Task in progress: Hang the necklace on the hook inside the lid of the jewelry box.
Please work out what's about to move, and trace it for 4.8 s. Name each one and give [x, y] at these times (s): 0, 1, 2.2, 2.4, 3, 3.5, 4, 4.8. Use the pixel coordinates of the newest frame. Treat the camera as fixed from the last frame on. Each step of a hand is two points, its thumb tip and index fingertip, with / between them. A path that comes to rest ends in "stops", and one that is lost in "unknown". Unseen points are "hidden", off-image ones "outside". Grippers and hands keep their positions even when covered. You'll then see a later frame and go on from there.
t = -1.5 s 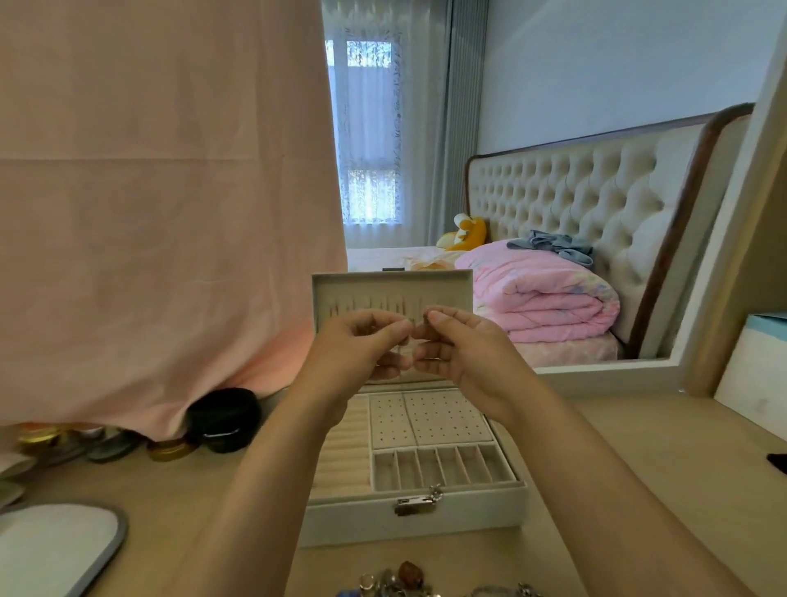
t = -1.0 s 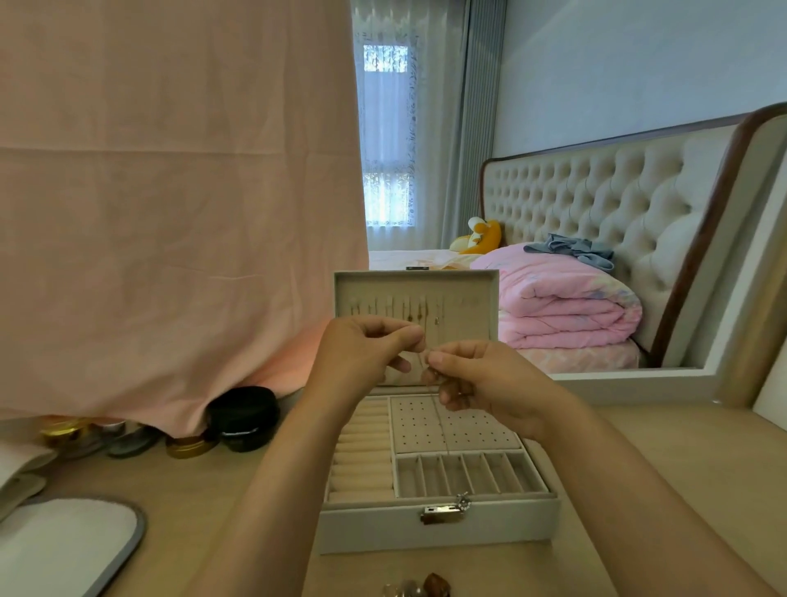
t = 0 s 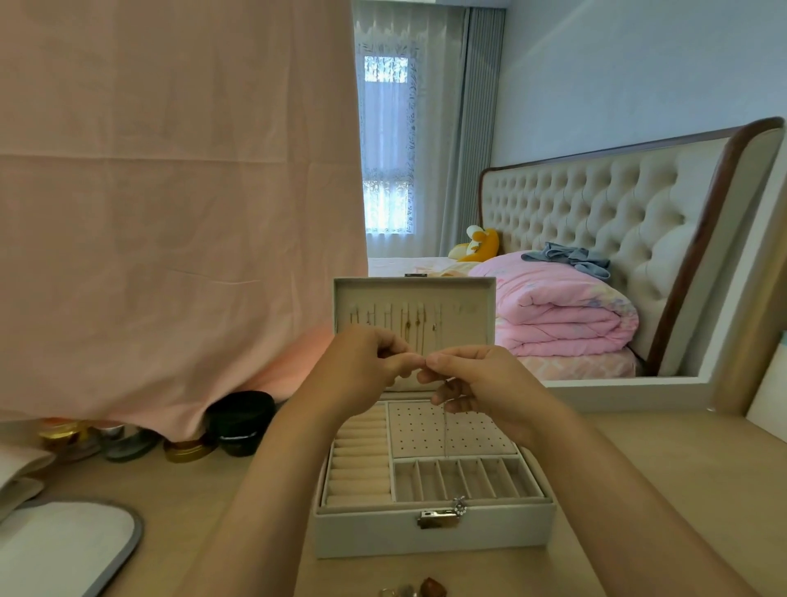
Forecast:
thin necklace with round pendant: [450, 446] [432, 453] [434, 352] [435, 345] [438, 357] [456, 323] [459, 321] [450, 332]
left hand: [425, 354]/[414, 369] [421, 330]/[424, 348] [431, 310]/[416, 331] [425, 302]/[411, 322] [423, 318]/[415, 342] [460, 356]/[464, 376] [475, 358]/[490, 358] [425, 363]/[435, 337]
right hand: [428, 360]/[417, 366] [433, 371]/[401, 352] [464, 305]/[461, 314] [466, 292]/[469, 296] [472, 316]/[478, 333] [444, 338]/[442, 356] [459, 333]/[460, 349] [444, 350]/[449, 370]

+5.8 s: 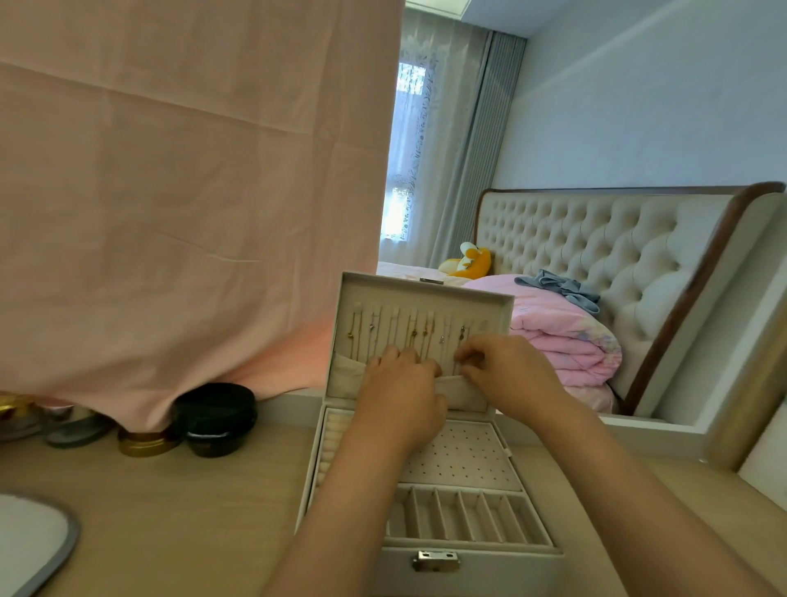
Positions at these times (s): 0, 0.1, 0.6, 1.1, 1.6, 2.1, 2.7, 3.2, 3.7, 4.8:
silver necklace with long pendant: hidden hidden outside outside outside outside [523, 489] [459, 425] [447, 454] [472, 456]
left hand: [439, 386]/[440, 361] [440, 385]/[439, 359] [502, 398]/[498, 385] outside outside outside [529, 482]/[522, 501] [445, 420]/[448, 434] [427, 425]/[436, 432] [399, 386]/[405, 406]
right hand: [465, 364]/[453, 358] [461, 373]/[448, 371] [509, 410]/[501, 406] outside outside outside [534, 482]/[519, 468] [483, 418]/[475, 413] [469, 436]/[447, 432] [485, 406]/[479, 420]

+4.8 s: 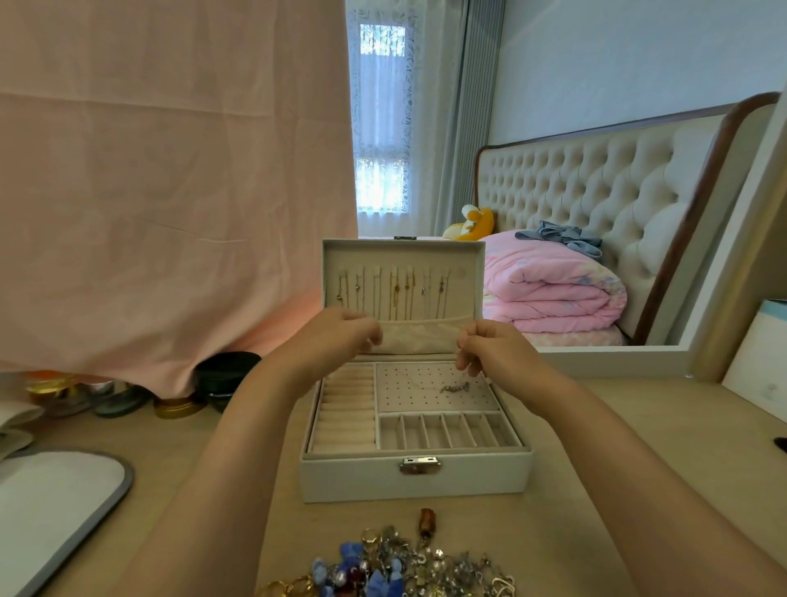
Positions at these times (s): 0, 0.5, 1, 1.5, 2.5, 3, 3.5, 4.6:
silver necklace with long pendant: [453, 385] [451, 388] [430, 374] [444, 319] [457, 318] [452, 326] [449, 339] [456, 295]
left hand: [379, 331]/[387, 347] [423, 320]/[432, 332] [438, 301]/[437, 314] [446, 266]/[440, 286] [452, 301]/[452, 316] [459, 315]/[453, 309] [457, 321]/[462, 327] [442, 334]/[442, 314]
right hand: [462, 342]/[457, 354] [438, 345]/[414, 333] [458, 307]/[460, 323] [471, 257]/[475, 263] [452, 298]/[438, 314] [461, 296]/[459, 308] [462, 341]/[450, 345] [461, 297]/[451, 296]

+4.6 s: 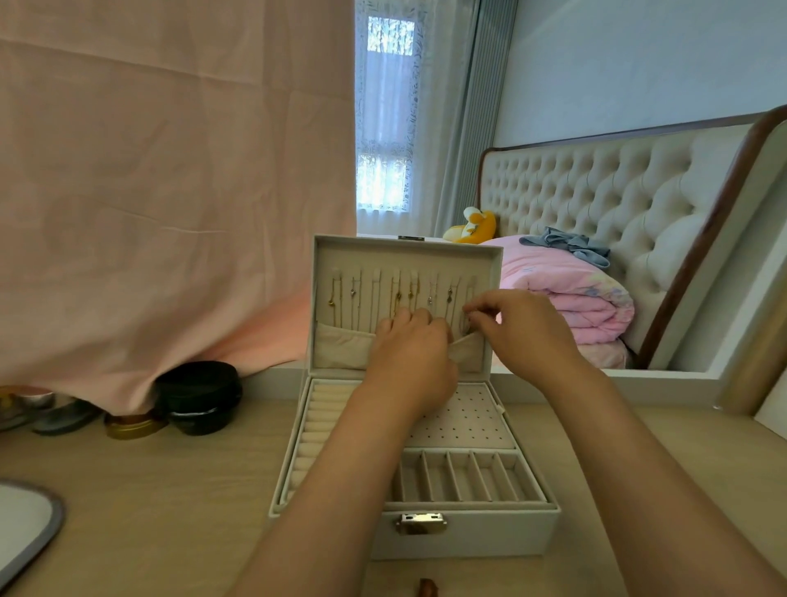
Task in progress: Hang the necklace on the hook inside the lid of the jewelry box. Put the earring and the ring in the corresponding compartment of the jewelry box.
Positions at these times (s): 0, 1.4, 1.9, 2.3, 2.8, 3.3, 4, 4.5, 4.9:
amber bead earring: [427, 588] [427, 588] [411, 588] [390, 538] [343, 555] [270, 518] [319, 527] [385, 469] [382, 468]
amber bead earring: hidden outside outside outside outside outside [347, 588] [401, 401] [392, 431]
left hand: [450, 352]/[450, 328] [404, 544]/[416, 548] outside [403, 596]/[399, 543] [356, 542]/[366, 514] [315, 509]/[343, 495] [330, 513]/[326, 501] [388, 449]/[391, 432] [383, 478]/[390, 462]
right hand: [473, 310]/[461, 308] [437, 549]/[405, 541] outside/[384, 588] [395, 584]/[385, 553] [345, 591]/[348, 565] outside [347, 583]/[336, 572] [406, 396]/[395, 383] [397, 429]/[387, 418]

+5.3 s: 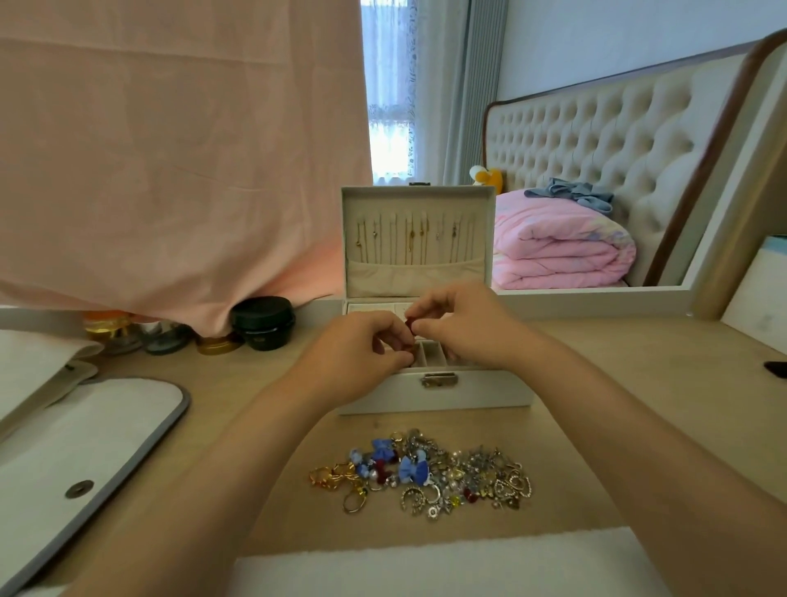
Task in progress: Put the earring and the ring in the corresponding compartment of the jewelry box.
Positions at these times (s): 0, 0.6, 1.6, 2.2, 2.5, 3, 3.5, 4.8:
amber bead earring: [411, 325] [418, 355] hidden [411, 351] stops
blue flower earring: [382, 449] [382, 449] [382, 449] [382, 449] [382, 449] [383, 450] [367, 414] [426, 303]
left hand: [412, 355]/[416, 344] [418, 351]/[418, 348] [414, 346]/[418, 344] [408, 347]/[412, 325] [373, 389]/[372, 384] [358, 445]/[363, 440] [373, 435]/[364, 411] [426, 296]/[426, 292]
right hand: [414, 323]/[406, 318] [411, 339]/[406, 343] [425, 333]/[418, 337] [417, 341]/[408, 328] [382, 402]/[378, 400] [374, 455]/[360, 439] [372, 395]/[362, 410] [435, 295]/[432, 301]

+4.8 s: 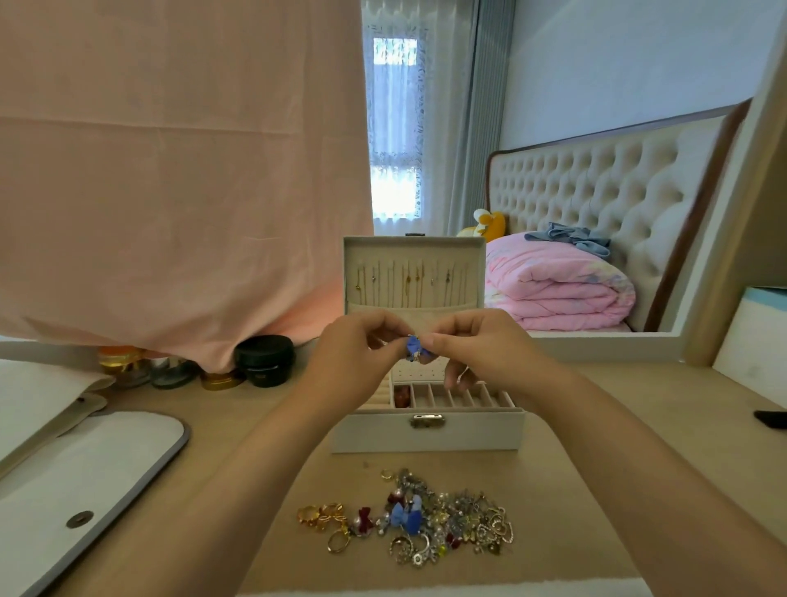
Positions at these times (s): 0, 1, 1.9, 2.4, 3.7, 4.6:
blue flower earring: [414, 347] [424, 395] hidden hidden hidden hidden
blue flower earring: [407, 517] [407, 517] [407, 517] [407, 517] [389, 442] [399, 447]
left hand: [415, 341]/[415, 337] [416, 388]/[427, 387] [413, 405]/[429, 394] [387, 454]/[393, 453] [382, 441]/[385, 426] [372, 450]/[383, 434]
right hand: [422, 340]/[420, 346] [428, 387]/[421, 388] [422, 393]/[416, 400] [392, 436]/[391, 433] [397, 448]/[389, 434] [404, 451]/[388, 441]

